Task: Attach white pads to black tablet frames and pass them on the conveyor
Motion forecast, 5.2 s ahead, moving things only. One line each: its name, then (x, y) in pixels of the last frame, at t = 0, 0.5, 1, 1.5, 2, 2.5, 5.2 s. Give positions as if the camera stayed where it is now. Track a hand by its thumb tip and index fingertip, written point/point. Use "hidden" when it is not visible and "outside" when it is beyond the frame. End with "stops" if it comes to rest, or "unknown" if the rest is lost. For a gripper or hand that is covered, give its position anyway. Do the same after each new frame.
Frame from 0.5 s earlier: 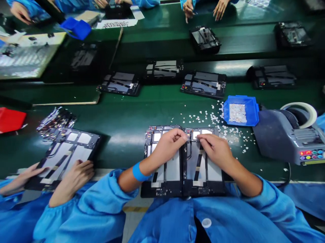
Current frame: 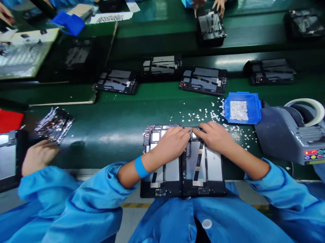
black tablet frame with silver panel: (203, 162) (203, 162) (203, 162) (203, 162) (203, 162) (203, 162) (203, 73)
left hand: (186, 140)/(188, 139) (189, 131)/(189, 134) (190, 128)/(190, 132) (189, 129)/(188, 127) (189, 129)/(188, 127) (182, 151)/(182, 138) (148, 164)/(149, 146)
right hand: (200, 134)/(194, 130) (201, 134)/(194, 129) (201, 133)/(196, 131) (201, 133)/(195, 130) (202, 134)/(194, 129) (226, 157)/(222, 149) (221, 68)/(220, 72)

